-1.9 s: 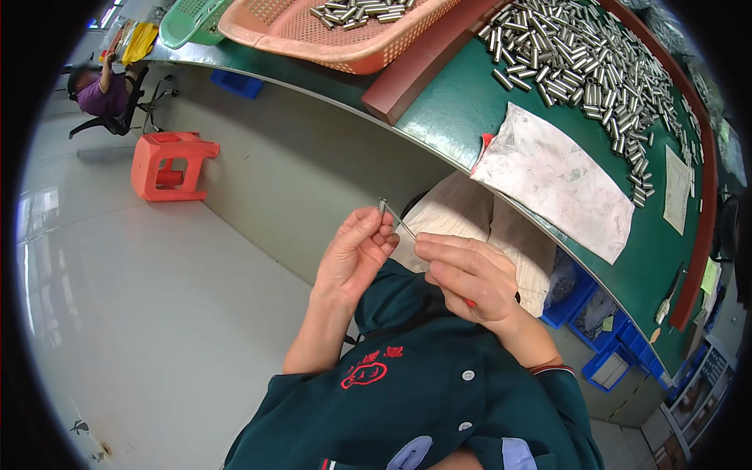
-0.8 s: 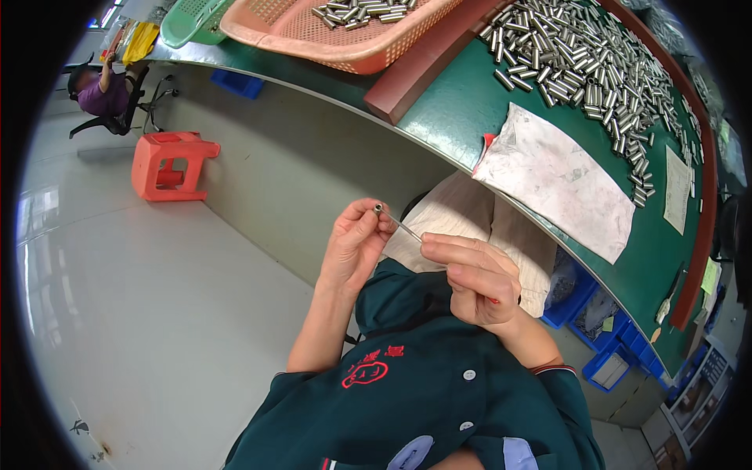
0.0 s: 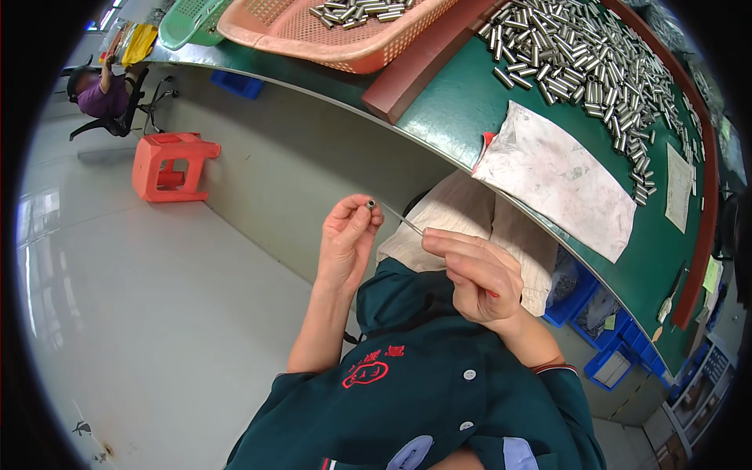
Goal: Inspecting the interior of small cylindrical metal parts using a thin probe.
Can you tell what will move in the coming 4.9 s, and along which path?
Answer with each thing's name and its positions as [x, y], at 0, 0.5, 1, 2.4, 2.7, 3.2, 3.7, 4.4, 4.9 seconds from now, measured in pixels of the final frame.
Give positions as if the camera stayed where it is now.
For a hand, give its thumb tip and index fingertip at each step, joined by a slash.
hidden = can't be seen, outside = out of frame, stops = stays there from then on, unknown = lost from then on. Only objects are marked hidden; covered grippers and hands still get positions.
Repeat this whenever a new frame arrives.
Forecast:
thin metal probe with red handle: [438, 247] [438, 250] [434, 244] [614, 211] [612, 216] [496, 252] [427, 250] [439, 240] [434, 251]
small cylindrical metal part: [371, 204] [381, 211] [379, 209] [528, 192] [515, 177] [372, 212] [373, 224] [364, 230] [372, 231]
left hand: [362, 210]/[365, 202] [377, 220]/[372, 207] [375, 217]/[371, 206] [518, 207]/[533, 193] [516, 180]/[512, 173] [353, 197]/[368, 216] [355, 209]/[368, 229] [352, 214]/[357, 238] [355, 214]/[368, 237]
right hand: [434, 265]/[444, 254] [432, 261]/[442, 253] [430, 258]/[438, 247] [645, 251]/[645, 238] [643, 246]/[642, 235] [523, 288]/[526, 268] [445, 260]/[444, 256] [462, 244]/[467, 238] [445, 256]/[453, 251]

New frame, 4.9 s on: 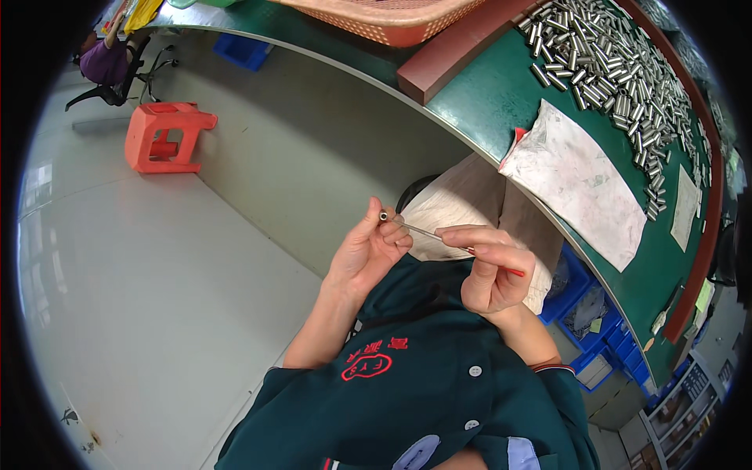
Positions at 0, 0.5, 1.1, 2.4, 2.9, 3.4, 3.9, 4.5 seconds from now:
left hand: [366, 196]/[378, 221] [364, 197]/[376, 210] [369, 202]/[383, 203] unknown
right hand: [468, 251]/[478, 246] [483, 274]/[487, 269] [485, 249]/[483, 241] [471, 249]/[483, 250] [469, 255]/[483, 251] [460, 256]/[472, 254] [461, 262]/[466, 264] [459, 263]/[466, 261]

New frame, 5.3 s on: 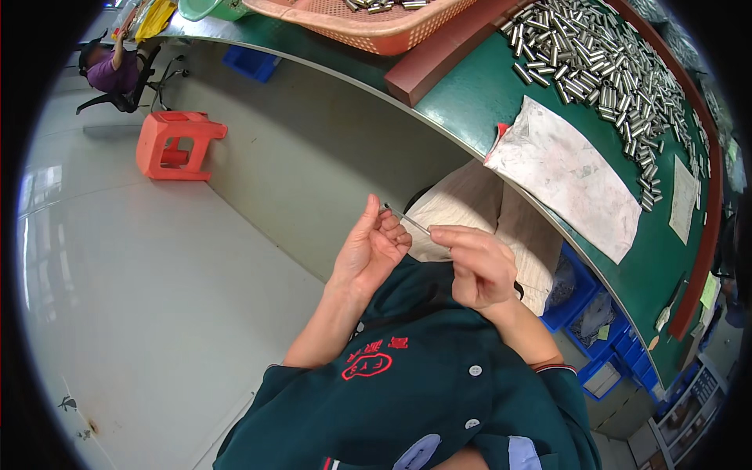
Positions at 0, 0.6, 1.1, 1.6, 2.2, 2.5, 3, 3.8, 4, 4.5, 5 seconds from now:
thin metal probe with red handle: [443, 242] [620, 213] [615, 203] [626, 209] [624, 207] [629, 213] [629, 220] [627, 220] [624, 218] [623, 212] [495, 222]
small cylindrical metal part: [383, 208] [501, 214] [465, 136] [410, 163] [407, 163] [423, 155] hidden hidden hidden hidden hidden
small cylindrical metal part: hidden hidden hidden hidden hidden hidden hidden [639, 139] [579, 122] [477, 138] [415, 178]
left hand: [365, 194]/[377, 215] [503, 214]/[496, 205] [468, 142]/[456, 134] [404, 155]/[417, 132] [401, 159]/[417, 134] [421, 152]/[426, 117] outside [627, 138]/[635, 134] [572, 122]/[572, 109] [462, 138]/[466, 132] [403, 185]/[401, 181]
right hand: [453, 254]/[455, 248] [642, 257]/[646, 244] [636, 226]/[636, 214] [650, 234]/[647, 222] [652, 238]/[648, 223] [650, 239]/[650, 227] [635, 231]/[637, 225] [632, 232]/[634, 226] [632, 234]/[635, 224] [645, 241]/[644, 229] [509, 245]/[514, 237]

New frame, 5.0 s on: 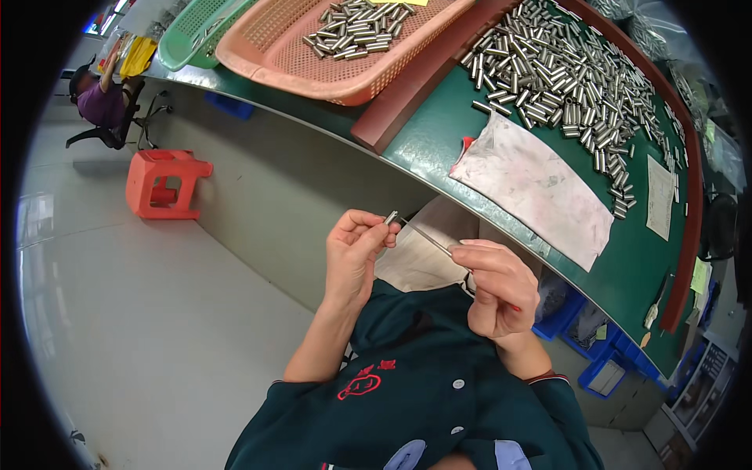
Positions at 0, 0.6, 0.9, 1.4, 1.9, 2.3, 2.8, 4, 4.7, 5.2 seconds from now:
thin metal probe with red handle: [459, 260] [429, 267] [411, 269] [418, 273] [431, 271] [428, 274] [419, 270] [426, 274] [425, 269] [426, 278]
small cylindrical metal part: [389, 219] [386, 226] [370, 221] [361, 220] [372, 230] [380, 237] [370, 235] [378, 235] [366, 230] [376, 238]
left hand: [379, 226]/[376, 223] [380, 237]/[375, 233] [371, 232]/[368, 219] [365, 230]/[361, 222] [363, 230]/[378, 228] [372, 241]/[387, 238] [363, 238]/[377, 235] [376, 244]/[374, 231] [358, 235]/[363, 224] [366, 239]/[380, 236]
right hand: [475, 279]/[478, 272] [422, 281]/[424, 275] [410, 290]/[409, 279] [422, 289]/[426, 283] [429, 280]/[438, 280] [429, 285]/[439, 280] [429, 284]/[432, 277] [422, 296]/[435, 280] [444, 284]/[444, 282] [431, 293]/[437, 283]

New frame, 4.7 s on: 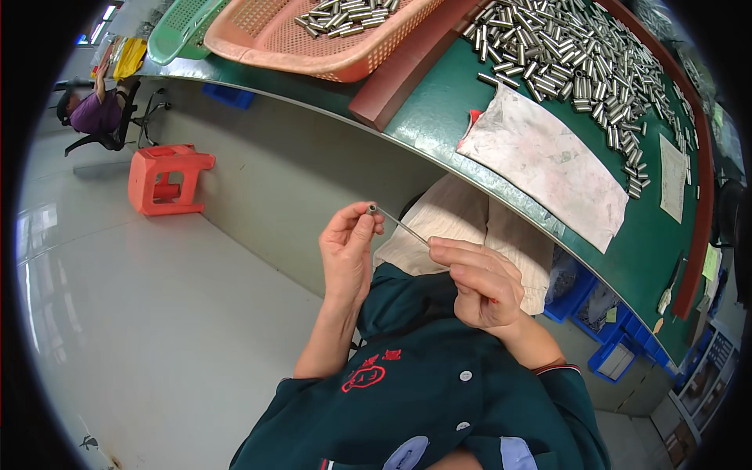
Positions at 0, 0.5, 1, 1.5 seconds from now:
left hand: [363, 217]/[367, 205] [371, 220]/[386, 217] [366, 217]/[376, 207] [358, 210]/[374, 211]
right hand: [456, 266]/[455, 264] [442, 276]/[448, 265] [430, 269]/[439, 256] [452, 278]/[459, 265]

